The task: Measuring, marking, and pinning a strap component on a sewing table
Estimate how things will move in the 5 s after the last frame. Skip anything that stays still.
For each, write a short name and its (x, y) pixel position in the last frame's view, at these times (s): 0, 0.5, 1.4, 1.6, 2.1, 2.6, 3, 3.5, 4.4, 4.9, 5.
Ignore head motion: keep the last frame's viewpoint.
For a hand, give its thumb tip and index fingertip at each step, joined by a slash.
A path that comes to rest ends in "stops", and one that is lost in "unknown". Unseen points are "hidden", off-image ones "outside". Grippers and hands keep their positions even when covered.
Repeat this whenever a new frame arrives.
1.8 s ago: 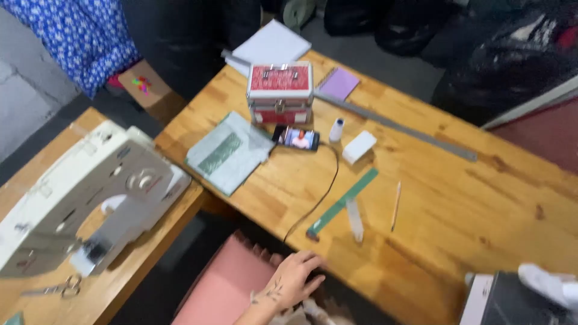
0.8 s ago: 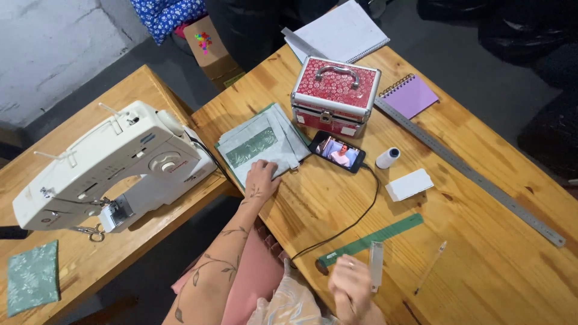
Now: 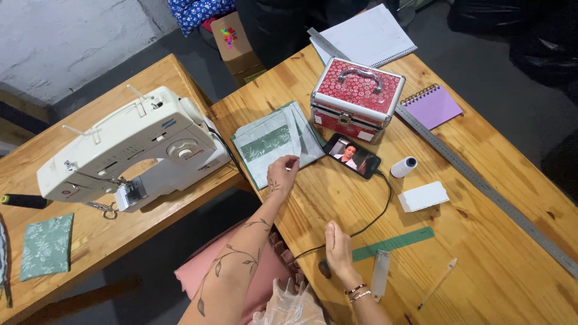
pale fabric strap: (294, 135) (312, 189) (316, 280) (310, 289) (252, 320) outside outside outside outside outside outside
left hand: (298, 161)/(299, 160) (305, 201)/(312, 201) (318, 257)/(324, 248) (310, 281)/(310, 270) (261, 315)/(252, 304) outside outside (345, 317)/(336, 300) outside outside outside
right hand: (329, 226)/(327, 238) (336, 216)/(320, 217) (317, 269)/(316, 258) (310, 288)/(311, 281) (360, 273)/(367, 271) (424, 300)/(430, 296) (411, 322)/outside (386, 314)/(391, 306) outside outside outside

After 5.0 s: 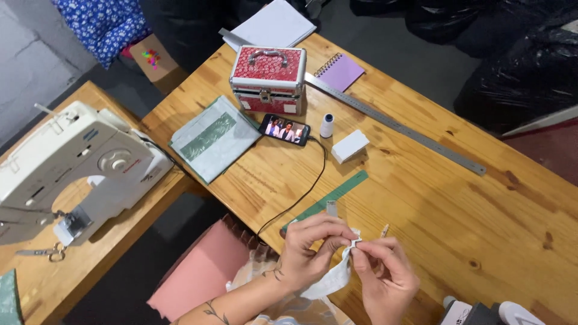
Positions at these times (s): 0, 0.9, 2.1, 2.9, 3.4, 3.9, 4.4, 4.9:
pale fabric strap: (335, 278) (336, 291) (321, 291) (325, 289) (328, 277) (316, 284) (326, 294) (334, 304)
left hand: (346, 233)/(352, 239) (338, 247)/(341, 249) (335, 278)/(337, 262) (336, 277)/(336, 262) (336, 272)/(336, 259) (321, 263)/(321, 266) (330, 278)/(327, 269) (339, 289)/(339, 287)
right hand: (356, 248)/(356, 247) (354, 252)/(352, 251) (337, 283)/(343, 273) (343, 275)/(338, 274) (331, 278)/(336, 271) (323, 279)/(329, 274) (335, 279)/(334, 277) (346, 289)/(351, 286)

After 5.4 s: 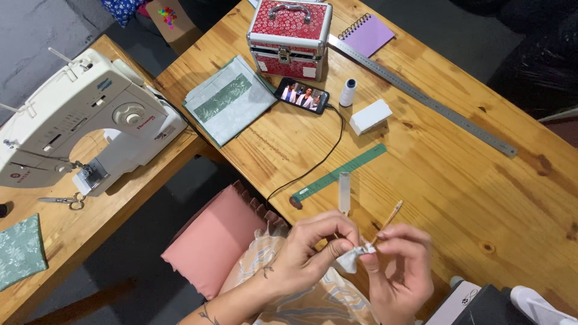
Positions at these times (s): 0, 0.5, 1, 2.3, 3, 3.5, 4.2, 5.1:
pale fabric strap: (350, 259) (354, 258) (358, 266) (341, 274) (340, 243) (328, 235) (340, 246) (352, 243)
orange ballpoint pen: (386, 225) (386, 225) (386, 225) (386, 225) (386, 225) (388, 230) (412, 228) (397, 207)
clear pen cap: (398, 206) (398, 206) (398, 206) (398, 206) (398, 206) (386, 219) (365, 240) (374, 241)
left hand: (353, 243)/(356, 248) (356, 243)/(357, 248) (352, 243)/(359, 252) (343, 239)/(360, 261) (347, 238)/(353, 225) (333, 225)/(340, 214) (347, 244)/(351, 231) (358, 243)/(367, 239)
right hand: (367, 253)/(374, 250) (367, 250)/(374, 247) (374, 260)/(367, 265) (373, 264)/(365, 273) (377, 221)/(371, 222) (395, 232)/(392, 227) (406, 248)/(417, 242) (397, 234)/(405, 231)

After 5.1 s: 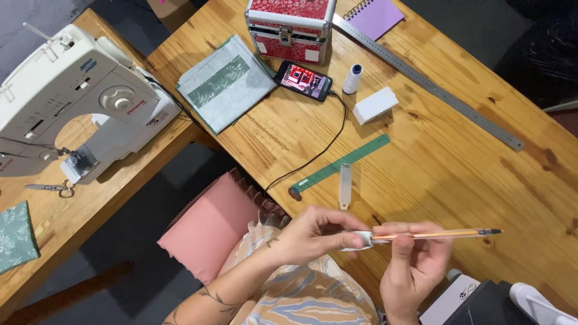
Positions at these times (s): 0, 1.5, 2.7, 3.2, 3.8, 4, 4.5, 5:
pale fabric strap: (356, 242) (354, 244) (350, 229) (347, 233) (326, 226) (333, 230) (332, 234) (330, 227)
orange ballpoint pen: (433, 235) (406, 251) (429, 233) (430, 234) (504, 259) (458, 236) (414, 261) (404, 256)
clear pen cap: (379, 240) hidden hidden hidden (440, 246) hidden hidden hidden
left hand: (363, 243)/(372, 238) (364, 255)/(373, 239) (347, 235)/(352, 219) (343, 240)/(350, 221) (333, 235)/(337, 219) (336, 239)/(346, 219) (340, 242)/(342, 225) (339, 237)/(338, 222)
right hand: (405, 235)/(412, 231) (373, 245)/(375, 243) (403, 230)/(418, 228) (408, 232)/(416, 229) (489, 249)/(508, 251) (425, 234)/(423, 234) (375, 238)/(373, 242) (366, 233)/(368, 225)

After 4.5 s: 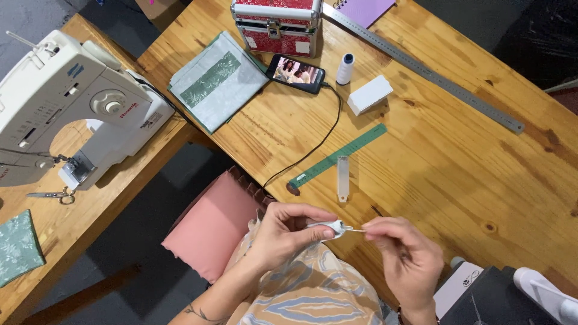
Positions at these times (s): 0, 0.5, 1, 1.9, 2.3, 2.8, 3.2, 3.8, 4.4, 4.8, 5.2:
pale fabric strap: (327, 228) (325, 221) (338, 228) (339, 225) (348, 229) (347, 233) (347, 232) (340, 229) (339, 232) (343, 237) (343, 237)
orange ballpoint pen: (403, 253) (395, 246) (389, 240) (437, 243) (434, 271) (419, 271) (420, 270) (405, 261) (403, 256) (399, 257) (408, 253)
clear pen cap: hidden hidden hidden (385, 217) (383, 229) (374, 232) (376, 233) (368, 229) (364, 229) (359, 228) (363, 225)
left hand: (335, 235)/(337, 218) (333, 231)/(333, 215) (341, 236)/(342, 221) (335, 225)/(334, 216) (345, 231)/(354, 217) (344, 233)/(353, 221) (345, 234)/(352, 223) (347, 235)/(350, 223) (354, 239)/(355, 224) (347, 233)/(352, 220) (351, 229)/(354, 206)
right hand: (370, 230)/(368, 234) (361, 225)/(363, 217) (367, 218)/(365, 225) (416, 216)/(415, 218) (415, 232)/(420, 235) (401, 237)/(405, 239) (406, 237)/(409, 238) (392, 225)/(393, 229) (388, 222)/(389, 226) (381, 223)/(380, 225) (384, 218)/(383, 220)

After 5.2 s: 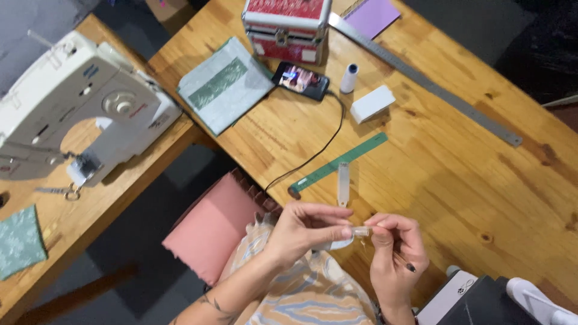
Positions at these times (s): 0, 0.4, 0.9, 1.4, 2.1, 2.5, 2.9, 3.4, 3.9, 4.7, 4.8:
pale fabric strap: (341, 242) (349, 235) (296, 194) (244, 152) (239, 153) (232, 176) (263, 200) (271, 194) (271, 182) (269, 189) (268, 187)
orange ballpoint pen: (404, 259) (412, 249) (402, 213) (393, 220) (380, 214) stops
clear pen cap: (361, 231) (373, 219) (377, 205) (359, 197) (314, 175) (314, 175) hidden hidden hidden hidden hidden
left hand: (349, 235)/(353, 213) (365, 228)/(371, 206) (305, 190)/(318, 175) (256, 144)/(266, 137) (244, 143)/(257, 138) (246, 168)/(252, 162) (277, 186)/(275, 186) (281, 180)/(284, 178) (275, 162)/(280, 170) (282, 178)/(281, 182) (281, 174)/(282, 180)
right hand: (381, 225)/(380, 227) (386, 215)/(383, 217) (393, 205)/(392, 209) (382, 220)/(398, 217) (248, 148)/(257, 145) (246, 168)/(250, 170) (280, 195)/(284, 196) (287, 188)/(291, 188) (288, 177)/(288, 179) (290, 184)/(290, 191) (289, 184)/(291, 189)

